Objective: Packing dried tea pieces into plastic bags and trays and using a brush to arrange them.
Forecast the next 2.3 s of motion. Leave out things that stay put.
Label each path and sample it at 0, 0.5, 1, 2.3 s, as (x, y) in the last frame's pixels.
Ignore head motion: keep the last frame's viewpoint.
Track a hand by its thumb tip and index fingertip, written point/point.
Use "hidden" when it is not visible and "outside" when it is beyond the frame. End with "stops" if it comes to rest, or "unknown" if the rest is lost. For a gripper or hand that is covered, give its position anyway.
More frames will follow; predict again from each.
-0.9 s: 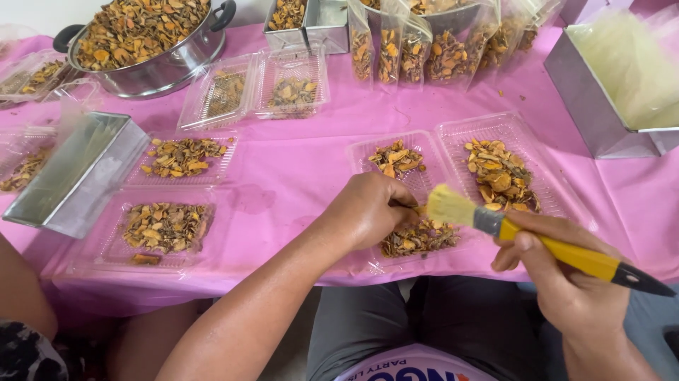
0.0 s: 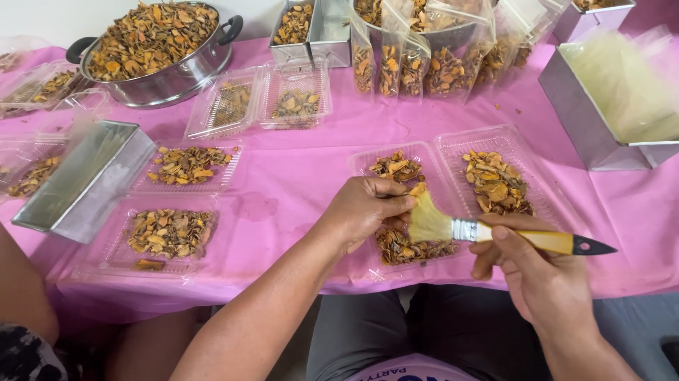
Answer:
yellow-handled paintbrush: (509, 234) (530, 237) (561, 218) (489, 211)
left hand: (415, 204)/(418, 199) (420, 213)/(424, 203) (401, 181)/(412, 179) (391, 177)/(409, 158)
right hand: (502, 232)/(487, 218) (522, 231)/(511, 208) (552, 214)/(540, 202) (505, 222)/(475, 200)

